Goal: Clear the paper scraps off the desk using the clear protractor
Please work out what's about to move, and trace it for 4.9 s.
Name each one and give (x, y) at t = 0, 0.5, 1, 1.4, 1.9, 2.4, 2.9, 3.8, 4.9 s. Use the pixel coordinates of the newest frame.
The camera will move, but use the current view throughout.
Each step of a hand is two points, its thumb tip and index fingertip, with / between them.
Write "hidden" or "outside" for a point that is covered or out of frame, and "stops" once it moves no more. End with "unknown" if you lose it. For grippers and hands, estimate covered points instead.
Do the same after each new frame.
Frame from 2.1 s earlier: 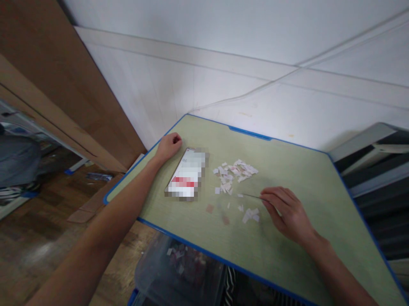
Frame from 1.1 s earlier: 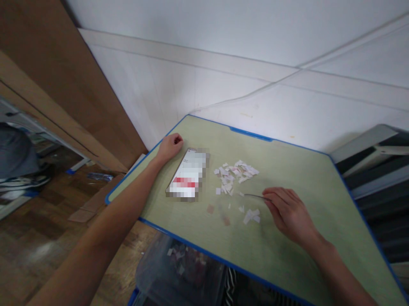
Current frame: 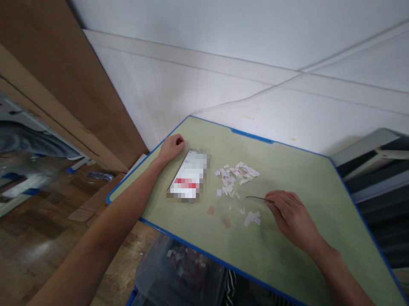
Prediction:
clear plastic protractor: (260, 200) (259, 200) (261, 198) (256, 200) (247, 212) (252, 203) (246, 210) (252, 205) (252, 200)
right hand: (268, 202)/(264, 204) (267, 202)/(262, 204) (268, 202)/(264, 203) (266, 204)/(258, 205) (262, 210)/(254, 212) (264, 206)/(257, 207) (260, 210)/(251, 212) (266, 206)/(253, 208) (259, 200)/(255, 201)

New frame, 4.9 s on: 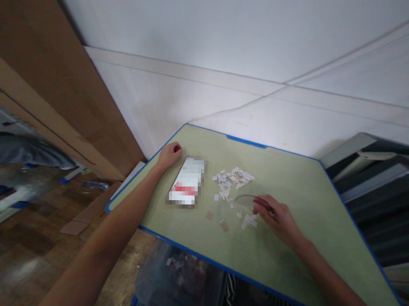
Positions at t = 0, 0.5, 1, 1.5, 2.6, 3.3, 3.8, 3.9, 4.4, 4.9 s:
clear plastic protractor: (247, 203) (237, 217) (240, 209) (241, 209) (239, 210) (235, 221) (237, 215) (232, 218) (233, 217) (236, 220)
pink paper scrap: (225, 227) (226, 228) (223, 217) (223, 217) (224, 213) (224, 209) stops
right hand: (254, 203)/(251, 204) (245, 215)/(242, 221) (248, 209)/(243, 211) (247, 210)/(245, 215) (247, 210)/(243, 214) (243, 219)/(239, 223) (243, 215)/(238, 218) (241, 218)/(236, 221) (242, 216)/(238, 221) (245, 217)/(241, 224)

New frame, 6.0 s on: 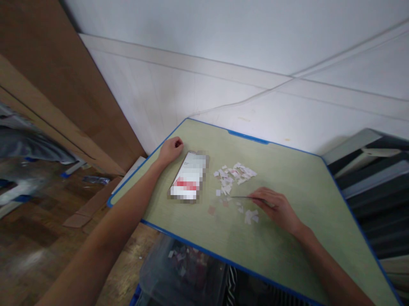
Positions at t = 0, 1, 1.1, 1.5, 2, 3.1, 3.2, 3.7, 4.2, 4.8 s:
clear plastic protractor: (243, 198) (265, 222) (262, 208) (259, 238) hidden (232, 204) (228, 210) (220, 203) (204, 237) (212, 208)
small bunch of white paper scraps: (251, 217) (251, 217) (251, 217) (265, 258) hidden hidden hidden hidden hidden hidden
pink paper scrap: (226, 204) (226, 204) (226, 204) (226, 204) (226, 204) (221, 212) (218, 220) (217, 222) hidden hidden
right hand: (255, 198)/(250, 201) (266, 218)/(269, 226) (266, 205)/(271, 214) (260, 235)/(284, 241) unknown

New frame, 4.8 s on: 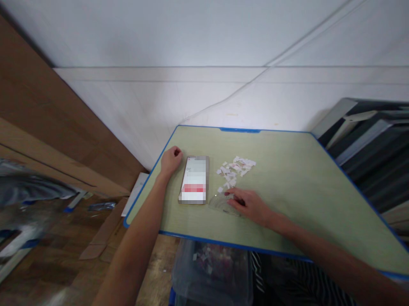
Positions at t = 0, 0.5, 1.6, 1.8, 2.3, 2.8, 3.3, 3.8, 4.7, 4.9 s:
clear plastic protractor: (223, 205) (220, 228) (211, 232) (213, 237) (256, 171) (249, 187) (251, 192) (244, 201) (251, 180) (252, 175)
large white paper scrap: hidden hidden hidden hidden hidden (235, 192) (259, 202) stops
right hand: (228, 201)/(223, 197) (223, 226)/(217, 220) (216, 235)/(211, 229) (217, 239)/(213, 236) (258, 173)/(258, 171) (257, 186)/(249, 183) (259, 192)/(250, 191) (253, 199)/(243, 199) (258, 183)/(252, 178) (257, 178)/(252, 172)

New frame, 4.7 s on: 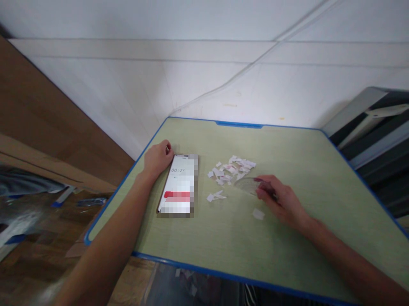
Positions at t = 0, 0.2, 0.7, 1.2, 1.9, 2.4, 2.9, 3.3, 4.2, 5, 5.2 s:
clear plastic protractor: (249, 185) (250, 179) (247, 183) (248, 186) (242, 192) (243, 192) (251, 193) (238, 190) (237, 186) (241, 186) (257, 191)
right hand: (257, 190)/(251, 183) (256, 183)/(250, 175) (256, 185)/(250, 179) (255, 187)/(250, 181) (252, 196)/(243, 190) (254, 194)/(245, 188) (259, 192)/(250, 187) (250, 192)/(241, 186) (245, 188)/(237, 182) (249, 188)/(241, 182) (263, 189)/(254, 186)

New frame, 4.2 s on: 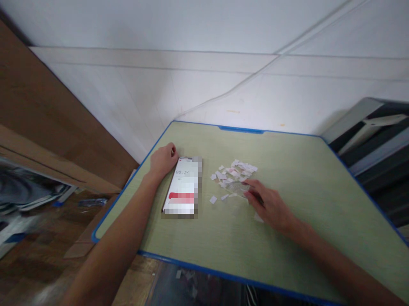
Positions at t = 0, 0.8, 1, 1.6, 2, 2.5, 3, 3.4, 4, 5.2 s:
clear plastic protractor: (239, 189) (243, 189) (259, 194) (259, 192) (256, 187) (244, 195) (250, 203) (241, 199) (242, 196) (238, 200)
right hand: (247, 192)/(239, 185) (250, 192)/(243, 186) (264, 192)/(255, 190) (267, 192)/(258, 189) (266, 191)/(257, 186) (254, 196)/(244, 192) (259, 203)/(249, 199) (250, 202)/(240, 197) (251, 197)/(241, 192) (249, 200)/(238, 195)

